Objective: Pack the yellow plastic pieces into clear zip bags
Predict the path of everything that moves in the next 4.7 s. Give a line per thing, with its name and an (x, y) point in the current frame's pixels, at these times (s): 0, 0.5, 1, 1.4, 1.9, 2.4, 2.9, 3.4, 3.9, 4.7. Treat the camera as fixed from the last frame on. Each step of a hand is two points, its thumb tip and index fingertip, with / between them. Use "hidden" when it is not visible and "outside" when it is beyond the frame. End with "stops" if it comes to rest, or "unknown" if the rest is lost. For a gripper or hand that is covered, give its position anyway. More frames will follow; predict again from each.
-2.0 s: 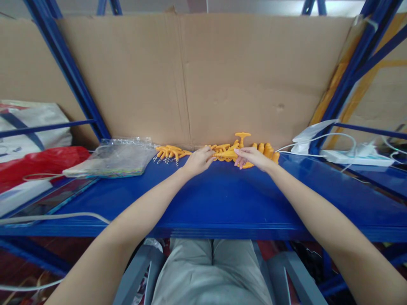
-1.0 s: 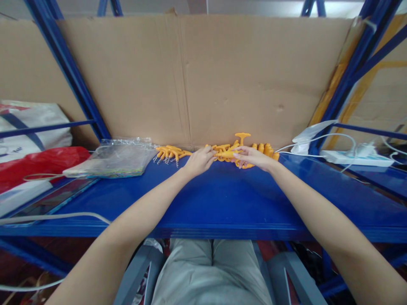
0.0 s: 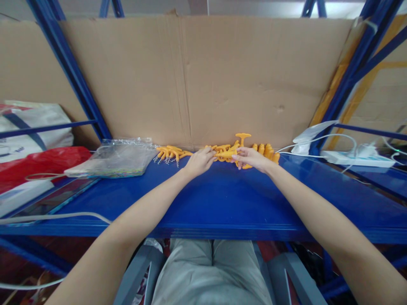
yellow corkscrew with sleeve: (225, 154) (225, 154) (225, 155) (230, 149) (239, 156) (236, 154) (237, 153) (237, 153) (237, 153) hidden
yellow T-handle corkscrew: hidden hidden hidden hidden (185, 154) (185, 154) (186, 154) (198, 162) (196, 165) (211, 158)
yellow plastic corkscrew sleeve: (276, 158) (276, 158) (276, 158) (276, 158) (276, 158) (276, 158) (276, 158) (274, 155) (263, 156) (238, 156)
left hand: (214, 157)/(215, 157) (214, 156)/(216, 155) (214, 156)/(216, 155) (213, 154)/(217, 143) (189, 160)/(188, 153) (190, 160)/(190, 158) (191, 159)/(193, 156) (204, 159)/(206, 159) (191, 165)/(193, 164) (210, 159)/(209, 157)
right hand: (229, 155)/(232, 156) (229, 152)/(230, 157) (230, 149)/(230, 159) (237, 142)/(238, 147) (239, 154)/(240, 147) (238, 154)/(238, 149) (240, 153)/(243, 150) (266, 154)/(268, 147) unknown

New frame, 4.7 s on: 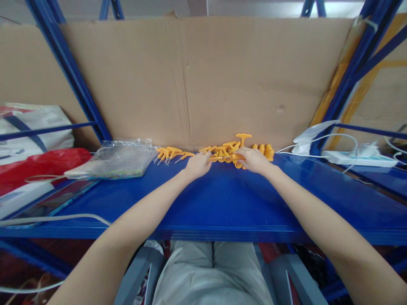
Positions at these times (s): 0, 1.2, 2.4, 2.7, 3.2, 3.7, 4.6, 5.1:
yellow plastic corkscrew sleeve: (238, 157) (235, 156) (231, 157) (233, 156) (231, 156) stops
right hand: (240, 159)/(234, 154) (232, 159)/(225, 153) (229, 161)/(225, 154) (231, 161)/(225, 150) (232, 147)/(231, 155) (231, 154)/(231, 158) (233, 147)/(233, 161) (231, 155)/(232, 157)

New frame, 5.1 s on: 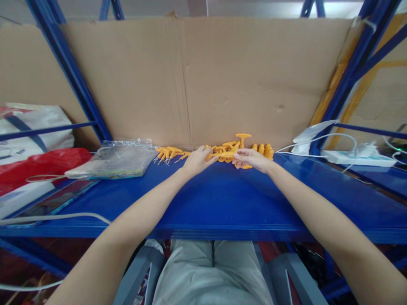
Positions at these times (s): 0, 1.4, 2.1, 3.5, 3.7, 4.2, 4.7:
yellow T-handle corkscrew: (214, 156) (245, 142) hidden hidden hidden hidden hidden
yellow plastic corkscrew sleeve: (228, 155) (254, 149) (252, 152) (252, 152) (252, 152) hidden hidden
yellow T-handle corkscrew: (185, 155) (188, 155) (192, 164) (201, 164) (205, 165) (211, 161) (211, 162)
yellow plastic corkscrew sleeve: (269, 153) (269, 153) hidden hidden (265, 153) (239, 156) (238, 155)
left hand: (216, 157)/(211, 155) (187, 162)/(189, 161) (208, 167)/(207, 170) (199, 167)/(199, 163) (203, 167)/(203, 164) (208, 166)/(210, 162) (209, 166)/(210, 163)
right hand: (231, 155)/(232, 157) (249, 150)/(252, 145) unknown

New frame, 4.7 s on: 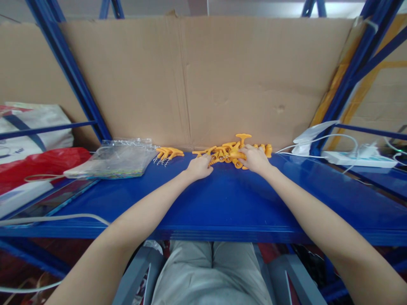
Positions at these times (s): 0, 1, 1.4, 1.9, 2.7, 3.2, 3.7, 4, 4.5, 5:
yellow plastic corkscrew sleeve: (238, 155) (232, 159) (230, 156) stops
left hand: (209, 166)/(210, 163) (215, 161)/(218, 158) (214, 159)/(215, 159) (215, 157)/(215, 158) stops
right hand: (241, 157)/(238, 153) (234, 160)/(230, 155) (233, 160)/(230, 149) (233, 157)/(233, 151) (233, 156)/(230, 153) (233, 144)/(234, 160) (232, 146)/(236, 160) (231, 156)/(232, 156) (232, 146)/(235, 162) (231, 152)/(233, 158)

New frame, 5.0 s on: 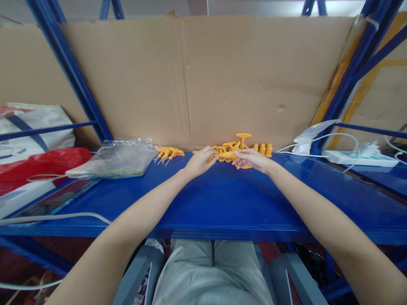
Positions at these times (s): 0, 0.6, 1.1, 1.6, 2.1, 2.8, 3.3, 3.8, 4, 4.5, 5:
yellow T-handle corkscrew: (214, 155) (234, 135) (234, 145) hidden hidden hidden hidden hidden hidden hidden hidden
yellow plastic corkscrew sleeve: (229, 155) (249, 139) (244, 149) hidden hidden hidden hidden hidden hidden hidden hidden
yellow T-handle corkscrew: (177, 153) (177, 153) (180, 154) (188, 163) (189, 166) (199, 168) (209, 172) (209, 157) stops
yellow plastic corkscrew sleeve: hidden hidden (269, 150) (262, 148) (262, 151) (263, 158) (263, 159) (247, 152) (241, 155) (241, 155) (243, 153)
left hand: (217, 157)/(217, 157) (195, 150)/(195, 139) (182, 162)/(182, 158) (187, 160)/(188, 158) (189, 165)/(189, 160) (193, 170)/(198, 166) (203, 176)/(204, 175) (209, 162)/(210, 159) (208, 160)/(209, 156) stops
right hand: (231, 152)/(234, 158) (243, 141)/(248, 139) (241, 156)/(240, 147) (257, 146)/(256, 142) (262, 152)/(257, 144) (259, 153)/(264, 152) (258, 163)/(263, 162) (245, 155)/(241, 149) (240, 158)/(234, 152) (238, 157)/(231, 151) (242, 155)/(235, 149)

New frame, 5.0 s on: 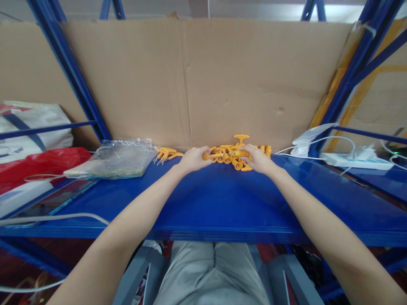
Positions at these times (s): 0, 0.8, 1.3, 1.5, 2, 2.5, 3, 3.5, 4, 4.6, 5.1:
yellow plastic corkscrew sleeve: (242, 154) (234, 156) stops
right hand: (241, 156)/(234, 150) (234, 159)/(225, 151) (235, 155)/(235, 155) (233, 151)/(238, 159) (234, 156)/(234, 152) (234, 148)/(239, 160) (236, 151)/(236, 161) (235, 156)/(233, 154) (235, 150)/(233, 156) stops

